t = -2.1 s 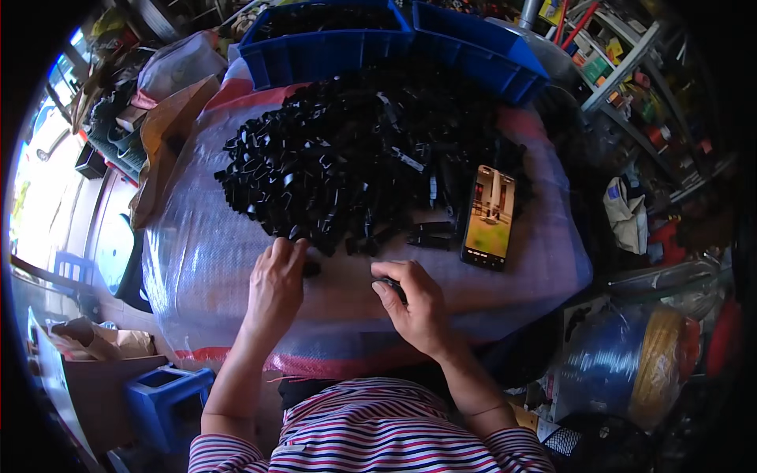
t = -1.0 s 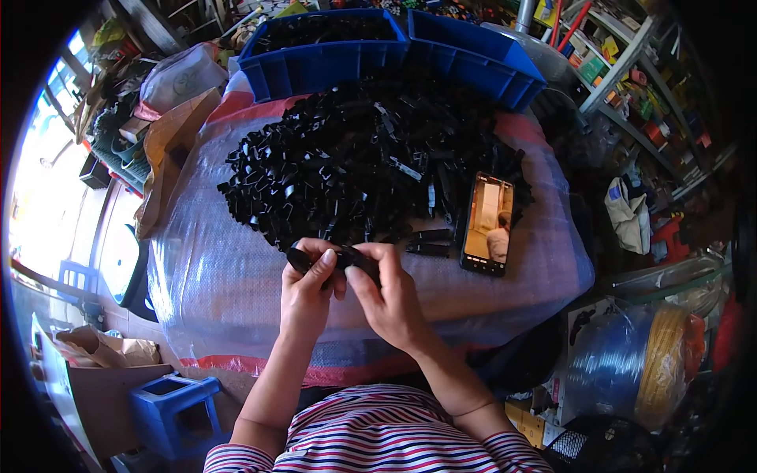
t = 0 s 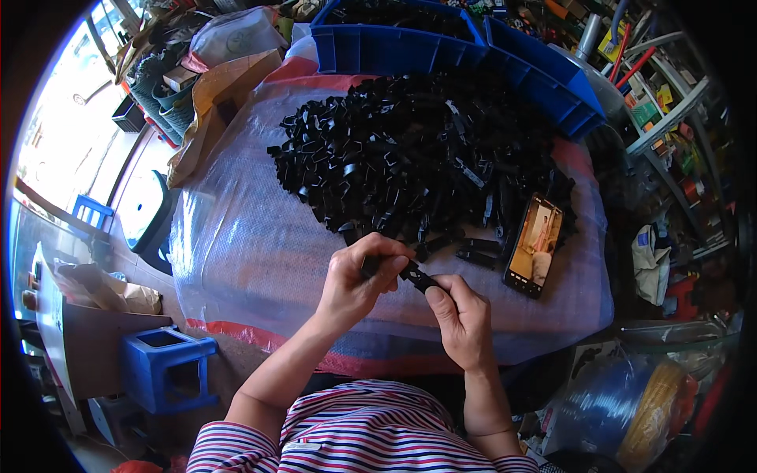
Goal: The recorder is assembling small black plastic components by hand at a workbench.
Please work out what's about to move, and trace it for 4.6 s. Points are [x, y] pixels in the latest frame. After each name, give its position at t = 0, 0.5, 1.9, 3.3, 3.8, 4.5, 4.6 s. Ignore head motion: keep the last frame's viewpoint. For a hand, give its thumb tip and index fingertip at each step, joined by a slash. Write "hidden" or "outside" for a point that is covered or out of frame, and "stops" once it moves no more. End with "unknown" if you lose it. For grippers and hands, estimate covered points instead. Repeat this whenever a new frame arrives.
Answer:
bunch of assembled black plastic parts: [370, 266] [321, 259] hidden [364, 245] [366, 255] [327, 242] [328, 241]
long black plastic part: [421, 280] [334, 260] hidden hidden hidden hidden hidden
long black plastic part: hidden hidden [450, 282] [420, 277] [421, 278] hidden hidden
left hand: [401, 257]/[407, 255] [307, 248]/[338, 233] [350, 247]/[358, 228] [395, 247]/[402, 245] [402, 259]/[401, 252] [335, 237]/[351, 223] [337, 234]/[353, 219]
right hand: [429, 289]/[430, 286] [416, 272]/[424, 257] [436, 290]/[442, 270] [428, 286]/[431, 282] [431, 286]/[432, 284] [474, 245]/[474, 227] [469, 248]/[469, 230]

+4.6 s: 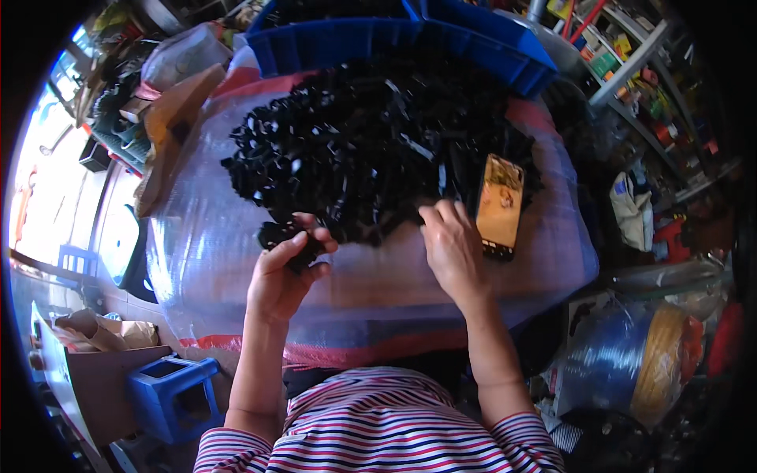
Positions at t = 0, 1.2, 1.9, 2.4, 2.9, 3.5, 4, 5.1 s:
long black plastic part: hidden [416, 253] [400, 268] [388, 265] [357, 269] [261, 231] [265, 235] [324, 236]
long black plastic part: hidden hidden hidden hidden hidden [395, 229] [402, 269] [386, 261]
left hand: [294, 234]/[308, 218] [283, 222]/[285, 219] [326, 225]/[328, 225] [361, 241]/[367, 244] [346, 258]/[347, 253] [275, 222]/[273, 209] [294, 239]/[300, 222] [357, 238]/[359, 235]
right hand: [431, 226]/[428, 208] [409, 260]/[411, 239] [391, 275]/[394, 251] [401, 274]/[398, 270] [360, 275]/[362, 280] [405, 239]/[395, 222] [386, 276]/[413, 266] [390, 264]/[392, 256]

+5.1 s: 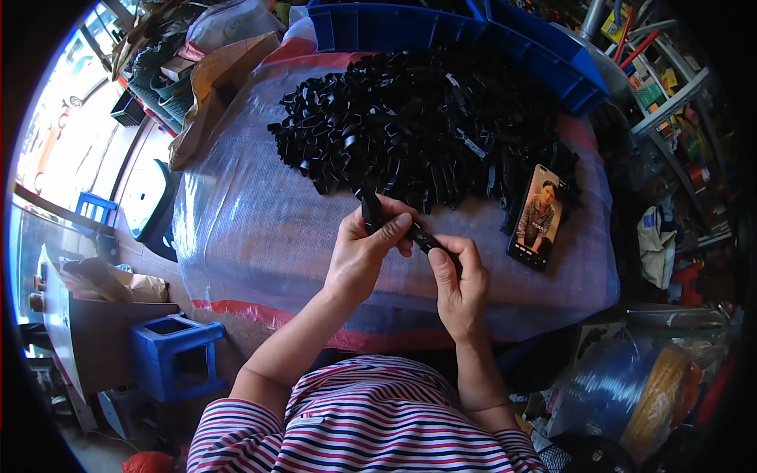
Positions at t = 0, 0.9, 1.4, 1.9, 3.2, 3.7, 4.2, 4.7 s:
long black plastic part: [371, 210] [291, 205] hidden hidden [358, 206] [369, 214] [352, 235] [318, 209]
long black plastic part: [431, 246] [306, 211] hidden hidden hidden hidden hidden hidden
long black plastic part: hidden [438, 191] [442, 244] [435, 256] [431, 255] [428, 250] [393, 223] hidden
left hand: [406, 218]/[407, 215] [326, 215]/[337, 206] [372, 231]/[388, 206] [374, 235]/[380, 208] [396, 213]/[401, 213] [409, 224]/[411, 224] [395, 232]/[402, 224] [328, 202]/[346, 182]
right hand: [435, 250]/[436, 242] [446, 197]/[452, 189] [446, 253]/[455, 240] [436, 267]/[435, 251] [420, 260]/[424, 237] [435, 264]/[435, 258] [403, 239]/[402, 240] [446, 228]/[453, 208]

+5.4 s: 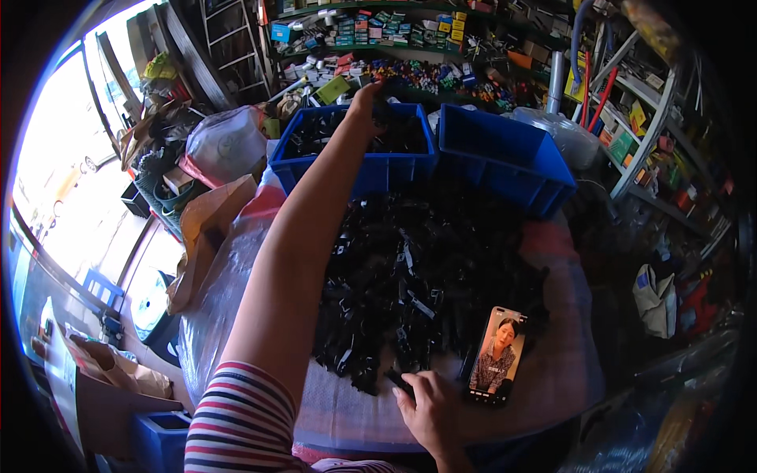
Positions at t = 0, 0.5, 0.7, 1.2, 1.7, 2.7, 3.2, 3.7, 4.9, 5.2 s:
long black plastic part: [401, 383] [412, 375] [411, 382] [428, 405] [409, 408] [392, 406] [343, 380] [369, 379] [348, 374] [348, 375]
left hand: [383, 86]/[386, 91] [314, 302]/[321, 288] [351, 368]/[353, 359] [365, 380]/[381, 371] [366, 377]/[372, 361] [364, 382]/[372, 384] [333, 381]/[350, 378] [362, 381]/[369, 368] [373, 377]/[378, 372] [375, 378]/[377, 376]
right hand: [398, 392]/[407, 379] [413, 380]/[419, 368] [414, 385]/[419, 378] [419, 407]/[430, 399] [398, 407]/[406, 395] [396, 412]/[397, 405] [354, 393]/[363, 388] [423, 347]/[429, 339] [398, 406]/[405, 386] [404, 412]/[405, 406]

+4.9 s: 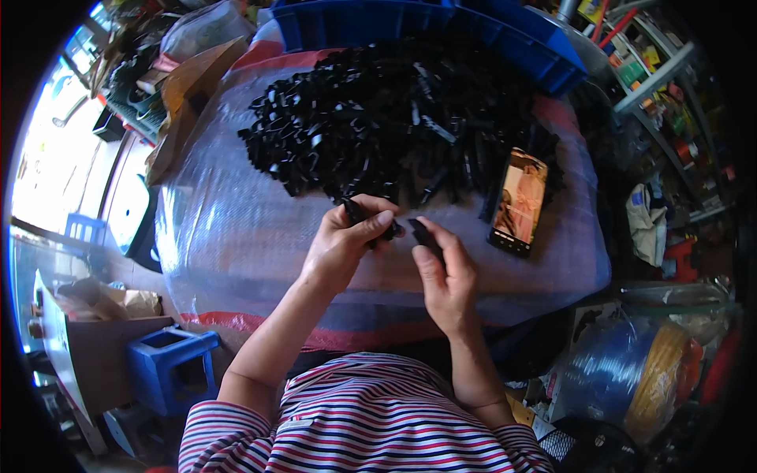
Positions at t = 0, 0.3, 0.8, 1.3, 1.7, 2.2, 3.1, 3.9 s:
long black plastic part: [355, 214] [356, 214] [352, 235] [281, 210] [324, 219] [372, 230] [322, 218] [354, 232]
long black plastic part: [427, 239] [412, 242] [390, 240] [291, 198] hidden hidden hidden hidden
long black plastic part: hidden hidden hidden [441, 194] [426, 251] [444, 235] [448, 257] [424, 252]
long black plastic part: hidden hidden hidden hidden hidden [424, 227] [447, 223] [447, 223]
left hand: [386, 214]/[390, 211] [390, 214]/[390, 214] [388, 226]/[385, 223] [317, 209]/[319, 204] [343, 193]/[352, 178] [390, 231]/[390, 223] [363, 236]/[351, 221] [395, 235]/[401, 228]
right hand: [418, 248]/[427, 221] [425, 256]/[423, 252] [393, 247]/[396, 247] [445, 197]/[442, 178] [418, 254]/[422, 245] [421, 234]/[430, 216] [418, 247]/[433, 221] [403, 245]/[417, 231]

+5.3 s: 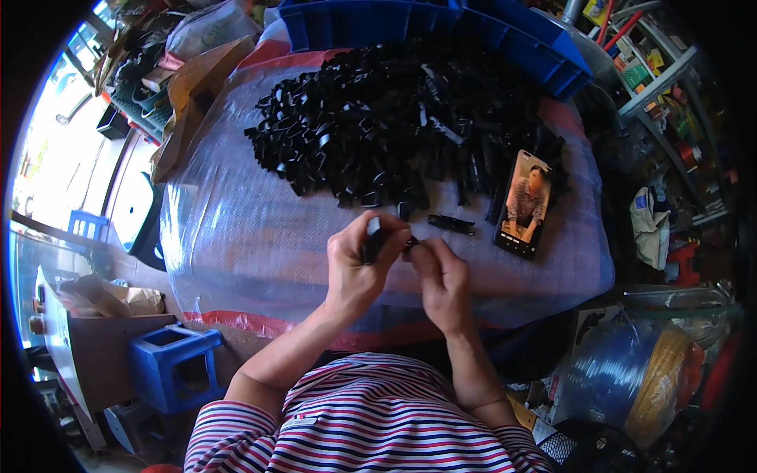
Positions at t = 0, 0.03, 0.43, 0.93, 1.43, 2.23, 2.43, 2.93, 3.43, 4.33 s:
long black plastic part: [371, 242] [368, 239] [342, 226] [379, 37] hidden hidden hidden hidden hidden hidden
long black plastic part: [410, 245] [406, 242] [372, 226] hidden hidden hidden hidden hidden hidden hidden
long black plastic part: [451, 223] [451, 223] [451, 223] [433, 236] [430, 242] [437, 234] [446, 232] [444, 251] [413, 254] [412, 242]
small black plastic clip: hidden hidden hidden hidden hidden hidden [335, 190] [389, 222] [397, 242] [398, 230]
left hand: [399, 230]/[394, 227] [397, 232]/[393, 229] [345, 210]/[366, 205] [383, 16]/[385, 18] outside [342, 203]/[344, 195] [327, 189]/[332, 175] [375, 205]/[386, 206] [395, 220]/[406, 219] [399, 222]/[402, 224]
right hand: [415, 252]/[414, 252] [410, 250]/[409, 251] [413, 235]/[426, 208] [440, 251]/[443, 232] [435, 257]/[439, 237] [439, 242]/[447, 226] [443, 242]/[454, 228] [426, 257]/[441, 235] [404, 257]/[416, 228] [418, 248]/[417, 247]

